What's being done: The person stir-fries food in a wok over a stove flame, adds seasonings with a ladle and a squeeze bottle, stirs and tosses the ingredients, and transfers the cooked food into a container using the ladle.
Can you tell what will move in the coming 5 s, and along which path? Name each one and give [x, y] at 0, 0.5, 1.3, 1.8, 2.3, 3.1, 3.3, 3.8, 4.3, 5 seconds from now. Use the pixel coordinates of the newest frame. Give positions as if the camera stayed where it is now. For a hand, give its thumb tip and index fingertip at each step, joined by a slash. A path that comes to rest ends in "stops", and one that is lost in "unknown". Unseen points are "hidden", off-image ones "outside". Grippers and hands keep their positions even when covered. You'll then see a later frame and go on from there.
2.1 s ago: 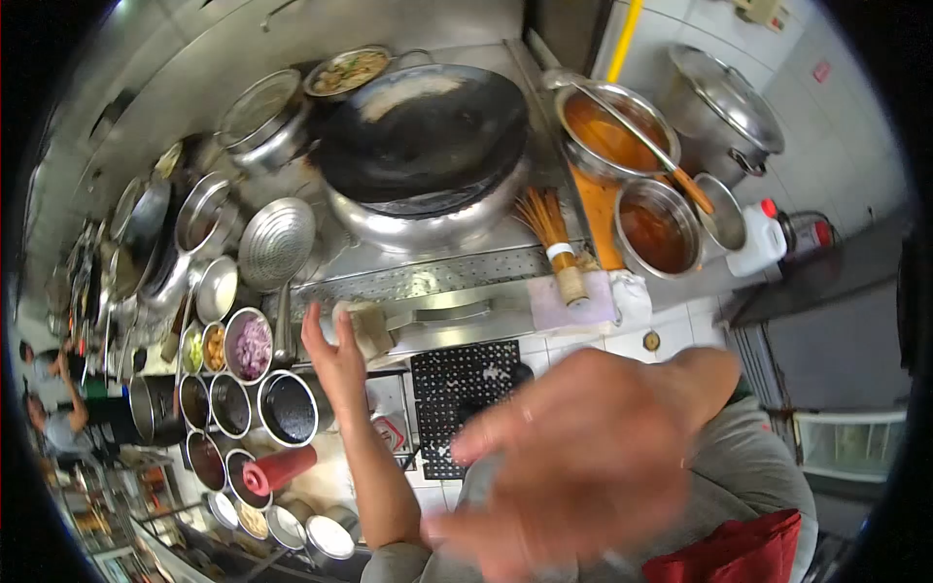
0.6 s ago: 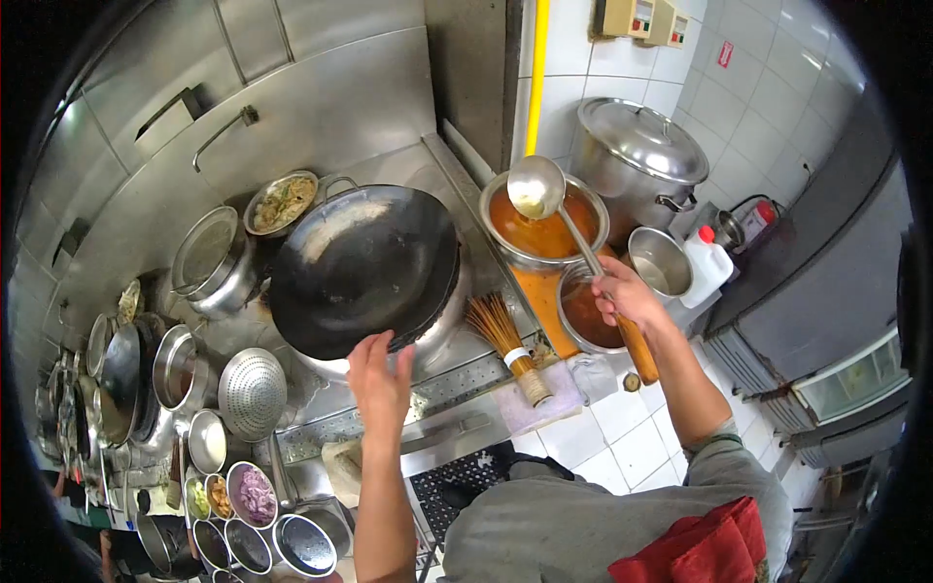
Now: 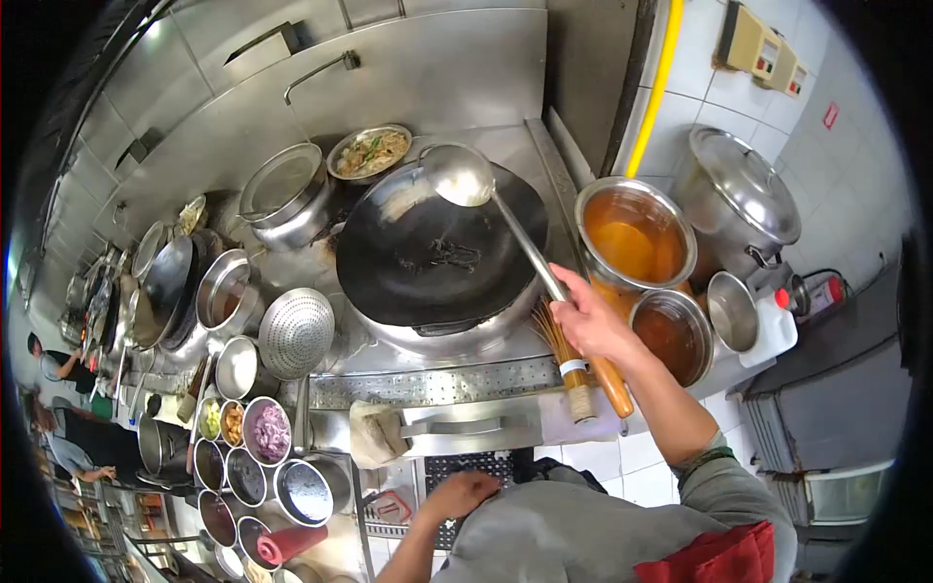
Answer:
long steel ladle with wooden handle: [516, 233] [659, 227] [379, 306] [226, 560] [204, 558] outside outside outside outside [312, 524]
small steel bowl: hidden hidden outside outside outside outside outside outside outside [254, 528]
left hand: [493, 484]/[493, 484] [486, 421]/[496, 420] [440, 579]/[441, 572] outside outside outside outside outside outside [255, 538]/[254, 533]
right hand: [555, 308]/[551, 268] [694, 302]/[692, 261] [475, 363]/[446, 354] outside/[285, 571] outside/[253, 571] outside outside outside outside [441, 579]/[410, 562]

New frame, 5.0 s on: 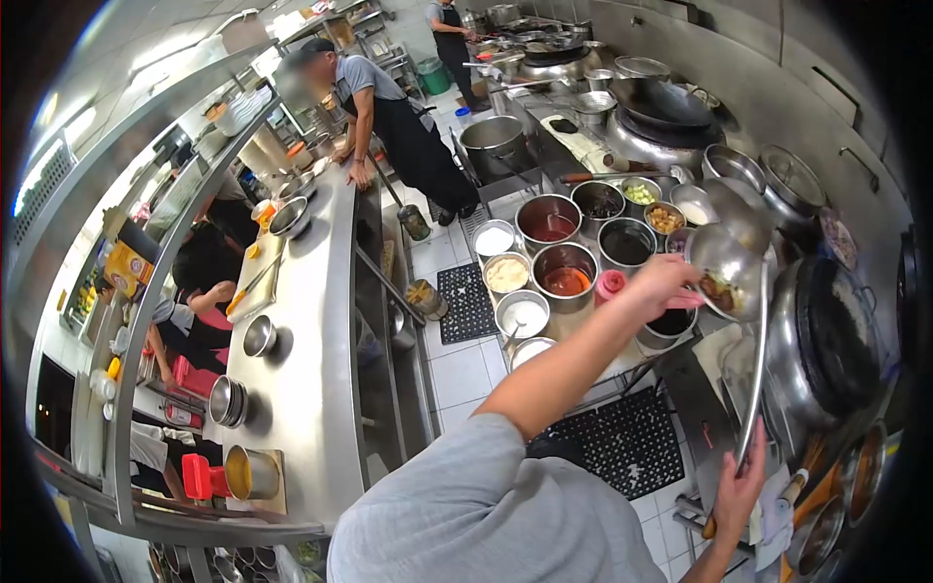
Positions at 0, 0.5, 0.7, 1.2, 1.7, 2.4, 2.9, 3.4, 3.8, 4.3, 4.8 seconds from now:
long steel ladle with wooden handle: [761, 328] [867, 364] [870, 387] [867, 395] hidden hidden hidden [872, 377] [880, 390] [869, 360] [707, 282]
small steel bowl: [725, 273] [842, 274] [852, 292] [861, 299] [853, 303] [857, 310] [857, 313] [848, 323] [869, 283] [829, 249] [439, 300]
left hand: [697, 273]/[694, 271] [821, 277]/[817, 274] [830, 288]/[826, 288] [844, 295]/[844, 290] [836, 297]/[832, 294] [842, 301]/[839, 297] [840, 304]/[837, 302] [834, 305]/[832, 306] [854, 279]/[856, 274] [810, 272]/[809, 272] [443, 344]/[445, 343]
right hand: [734, 457]/[761, 421] [839, 445]/[842, 420] [831, 451]/[839, 443] [832, 442]/[843, 437] unknown

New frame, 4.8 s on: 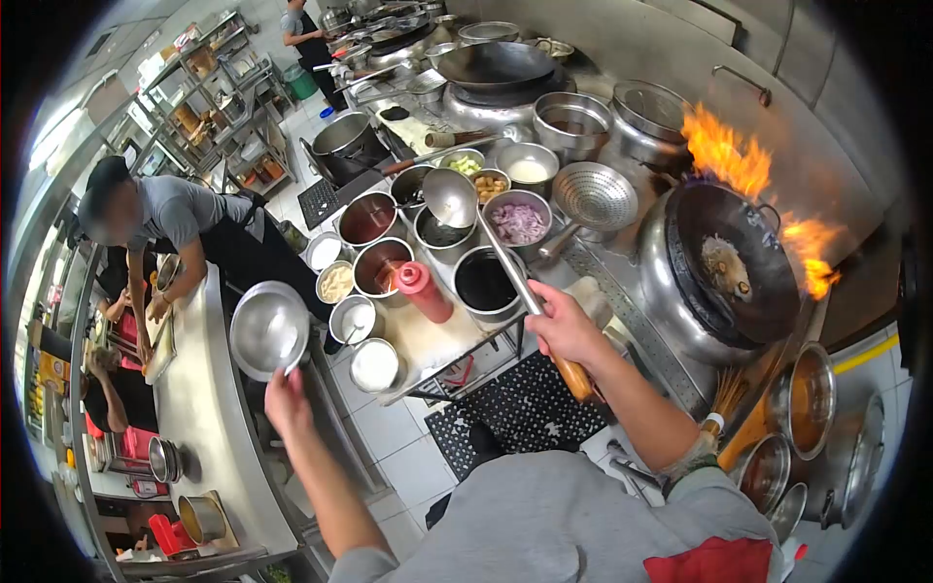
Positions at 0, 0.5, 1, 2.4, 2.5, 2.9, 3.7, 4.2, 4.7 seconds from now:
long steel ladle with wooden handle: [500, 255] [462, 254] [482, 236] [661, 191] [616, 182] [448, 186] [619, 163] [773, 296] [778, 277]
small steel bowl: [270, 329] [224, 462] [203, 455] stops
metal sauce spoon: hidden hidden hidden [412, 207] [409, 208] [407, 225] [376, 235] [383, 225] [390, 216]
left hand: [278, 369]/[282, 367] [228, 472]/[236, 471] [259, 300]/[262, 293] [414, 206]/[412, 214] [406, 209]/[407, 216] [388, 231]/[392, 237] [366, 219]/[368, 226] [451, 206]/[453, 203] [325, 332]/[314, 325]
right hand: [530, 323]/[530, 287] [483, 313]/[491, 282] [522, 312]/[520, 283] [685, 285]/[690, 253] [645, 267]/[650, 237] [478, 237]/[479, 212] [636, 270]/[645, 238] [756, 358]/[770, 336] [768, 333]/[781, 310]

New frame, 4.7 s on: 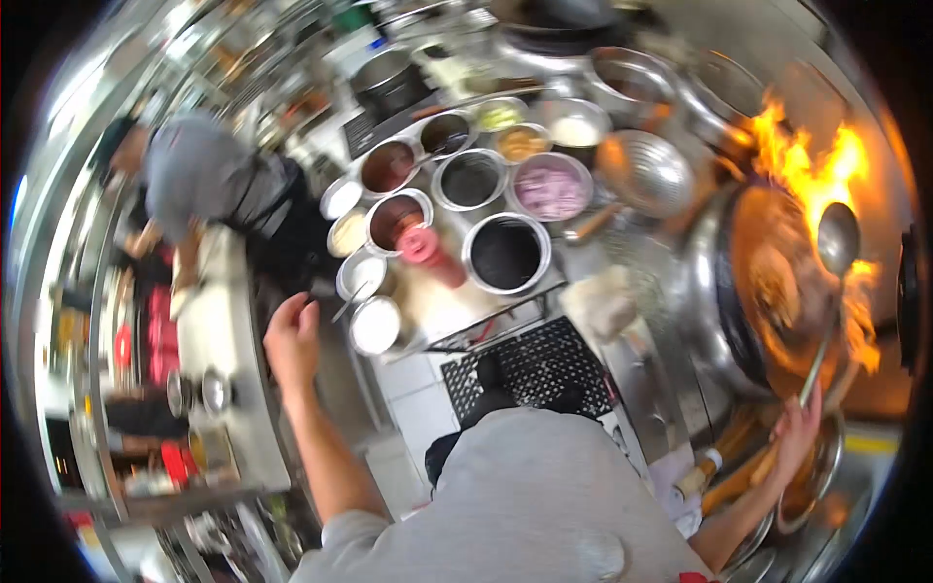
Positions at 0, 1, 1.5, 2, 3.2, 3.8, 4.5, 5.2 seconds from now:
long steel ladle with wooden handle: [824, 335] [404, 191] [389, 208] [372, 218] [368, 252] [361, 264] [374, 276] [406, 325]
small metal seasoning spoon: [350, 302] [328, 236] [337, 239] [340, 241] [340, 242] [329, 270] [334, 288] [360, 330]
left hand: [313, 305]/[305, 296] [318, 239]/[321, 239] [325, 241]/[329, 243] [323, 244]/[329, 247] [324, 246]/[330, 248] [317, 274]/[323, 275] [315, 294]/[322, 296] [346, 332]/[349, 333]
right hand: [794, 396]/[815, 373] [410, 306]/[441, 252] [382, 321]/[416, 271] [375, 330]/[403, 282] [373, 341]/[396, 304] [372, 347]/[393, 312] [393, 364]/[412, 324] [457, 418]/[465, 371]

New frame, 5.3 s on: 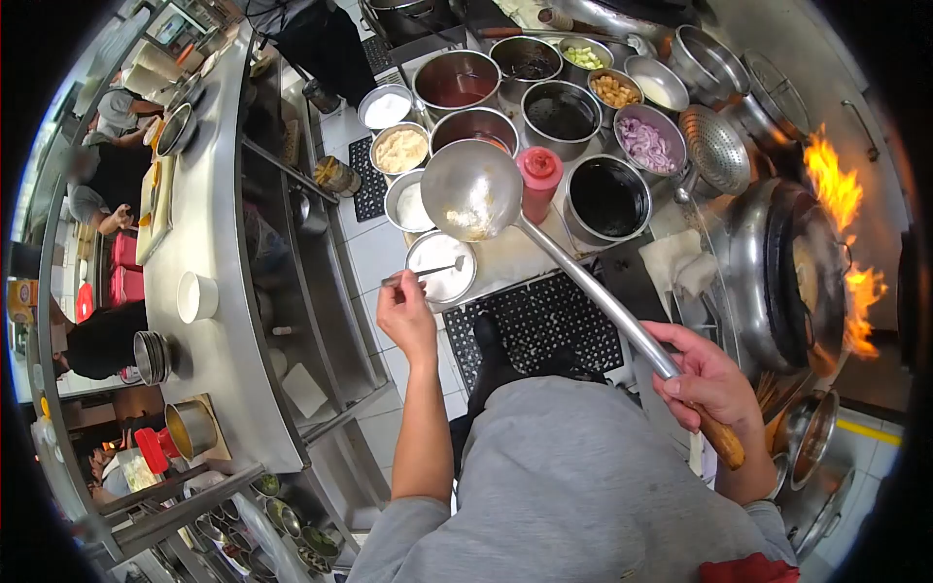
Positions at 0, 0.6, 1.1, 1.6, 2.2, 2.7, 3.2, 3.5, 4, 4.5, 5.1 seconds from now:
long steel ladle with wooden handle: [569, 265] [594, 239] [844, 319] [830, 341] [830, 336] [848, 372] [842, 364] [842, 346] [771, 284] [687, 269] [703, 268]
red squeeze bottle: [538, 182] [538, 182] [538, 182] [534, 176] [799, 199] [820, 236] [824, 261] [814, 190] [562, 135] [530, 161] [536, 160]
small metal seasoning spoon: [433, 270] [403, 201] [398, 219] [410, 223] stops
left hand: [405, 274]/[408, 276] [347, 217]/[355, 219] [416, 224]/[383, 213] [564, 169]/[517, 137] [823, 233]/[824, 196] [831, 277]/[840, 259] [842, 284]/[845, 251] [837, 199]/[827, 161] [598, 132]/[542, 92] [562, 159]/[513, 128] [568, 159]/[520, 128]
right hand: [665, 386]/[644, 329] [698, 378]/[674, 314] [822, 380]/[835, 351] [812, 380]/[818, 368] [806, 379]/[814, 365] [821, 424]/[826, 404] [821, 408]/[824, 388] [816, 396]/[827, 378] [778, 395]/[776, 346] [693, 393]/[706, 339] [712, 389]/[716, 337]

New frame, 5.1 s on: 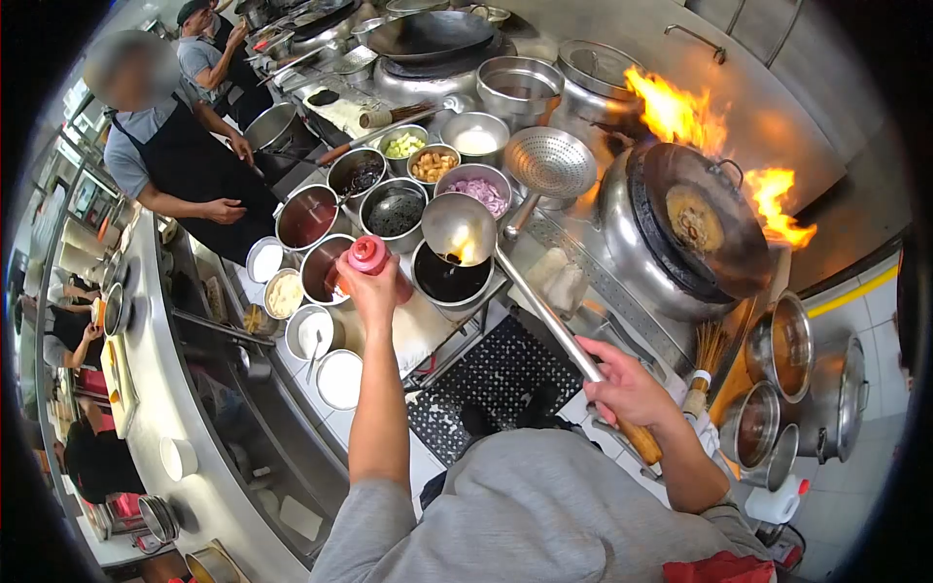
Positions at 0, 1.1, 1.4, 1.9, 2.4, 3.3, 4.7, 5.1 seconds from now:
long steel ladle with wooden handle: [529, 294] [765, 213] [759, 247] [557, 264] [524, 293] [613, 242] [703, 64] [692, 70]
left hand: [395, 257]/[350, 250] [613, 289]/[617, 263] [694, 312]/[706, 291] [605, 387]/[606, 369] [559, 395]/[554, 376] [585, 371]/[583, 351] [548, 258]/[543, 221] [395, 235]/[389, 213]
right hand: [589, 392]/[578, 343] [765, 320]/[779, 278] [750, 314]/[760, 288] [644, 363]/[626, 312] [600, 384]/[583, 336] [680, 365]/[664, 316] [705, 68]/[709, 72] [700, 78]/[701, 82]

